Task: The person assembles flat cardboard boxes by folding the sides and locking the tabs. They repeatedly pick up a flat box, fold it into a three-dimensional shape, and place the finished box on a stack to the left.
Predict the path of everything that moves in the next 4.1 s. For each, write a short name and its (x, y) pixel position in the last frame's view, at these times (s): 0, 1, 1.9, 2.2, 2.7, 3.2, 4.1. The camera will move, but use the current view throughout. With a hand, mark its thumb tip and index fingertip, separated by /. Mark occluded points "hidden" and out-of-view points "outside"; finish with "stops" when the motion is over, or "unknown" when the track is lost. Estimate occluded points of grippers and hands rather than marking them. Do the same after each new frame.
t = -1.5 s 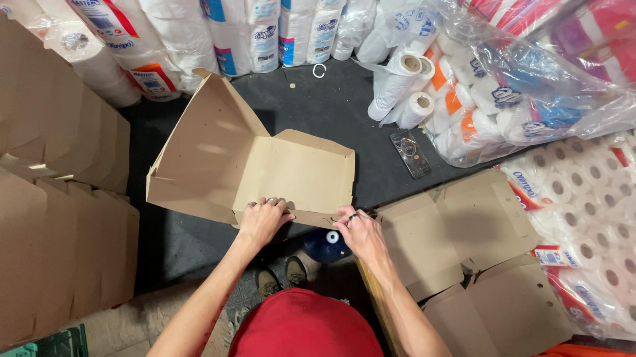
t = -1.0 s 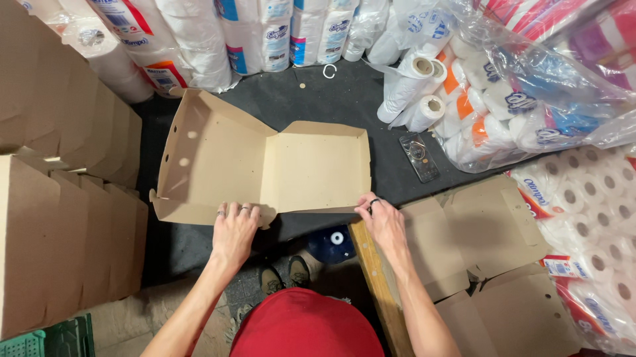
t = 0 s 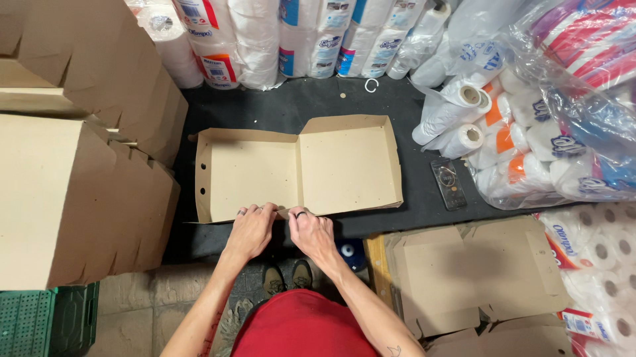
brown cardboard clamshell box: (298, 171) (293, 166) (277, 140) (275, 141) (275, 140) (276, 138) (278, 135)
left hand: (273, 216)/(276, 213) (223, 246)/(233, 233) (311, 226)/(308, 221) (305, 227)/(303, 222) (228, 244)/(233, 239) (239, 233)/(241, 231) outside/(191, 348)
right hand: (292, 216)/(294, 216) (302, 215)/(308, 217) (323, 229)/(320, 215) (321, 229)/(319, 216) (312, 230)/(310, 216) (314, 231)/(310, 216) (320, 123)/(338, 113)

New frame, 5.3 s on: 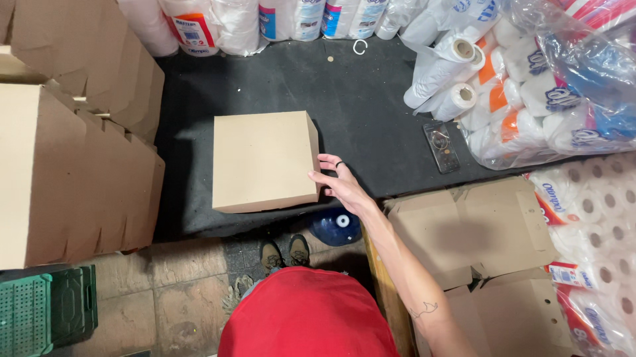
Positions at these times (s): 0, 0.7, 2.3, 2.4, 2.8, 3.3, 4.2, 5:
brown cardboard clamshell box: (265, 161) (266, 164) outside stops
brown cardboard clamshell box: (469, 233) (469, 233) (469, 233) (469, 233) (480, 231) (485, 235) (391, 138) (297, 159)
left hand: (249, 274)/(225, 279) (233, 200)/(223, 186) unknown
right hand: (310, 171)/(322, 158) (305, 182)/(317, 174) (333, 256)/(330, 242) (358, 253)/(361, 249) (397, 262)/(411, 248) (461, 259)/(457, 261) (310, 192)/(319, 185) (350, 215)/(344, 192)

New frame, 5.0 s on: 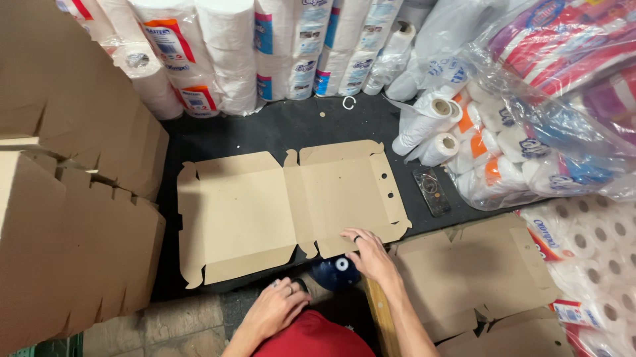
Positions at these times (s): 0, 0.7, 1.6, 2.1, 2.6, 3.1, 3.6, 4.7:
brown cardboard clamshell box: (293, 206) (296, 206) (303, 204) (321, 189) (311, 191) (308, 192) (313, 190) (323, 182)
left hand: (306, 300)/(307, 297) (301, 250)/(309, 239) (315, 240)/(326, 224) (263, 253)/(265, 236) (248, 261)/(248, 251) (227, 261)/(228, 259) (253, 249)/(249, 243) (267, 224)/(275, 215)
right hand: (347, 257)/(340, 235) (337, 228)/(338, 235) (335, 232)/(334, 230) (339, 226)/(331, 221) (274, 249)/(275, 243) (276, 240)/(281, 243) (279, 239)/(284, 244) (368, 223)/(364, 233)

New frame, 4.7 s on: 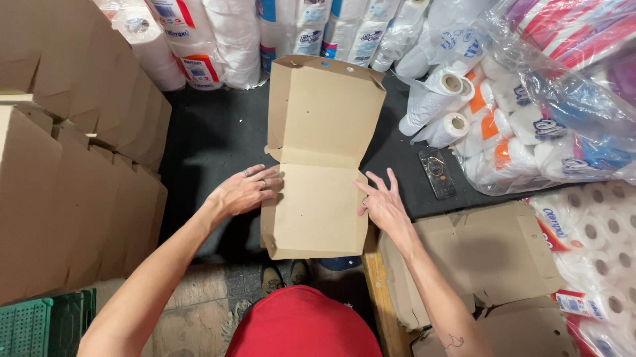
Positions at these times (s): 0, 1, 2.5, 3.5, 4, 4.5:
brown cardboard clamshell box: (320, 161) (266, 160) (283, 166) (275, 163) (278, 166) (266, 159)
left hand: (264, 202)/(272, 193) (305, 208)/(296, 205) (254, 212)/(252, 212) (255, 210)/(256, 210) (244, 224)/(244, 212) (209, 254)/(218, 244)
right hand: (366, 205)/(362, 215) (354, 233)/(356, 231) (334, 216)/(341, 208) (274, 207)/(278, 209) (274, 225)/(270, 223) (302, 179)/(333, 171)

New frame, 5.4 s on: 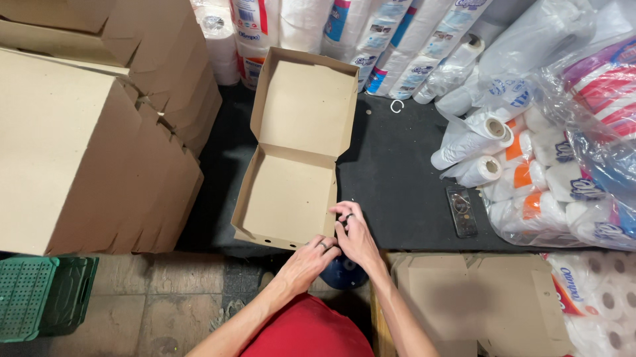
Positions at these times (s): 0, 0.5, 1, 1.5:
left hand: (306, 265)/(335, 253) (289, 240)/(286, 238) (268, 232)/(267, 230) (252, 236)/(259, 228)
right hand: (340, 223)/(330, 213) (324, 243)/(326, 242) (324, 239)/(324, 229) (322, 236)/(323, 236)

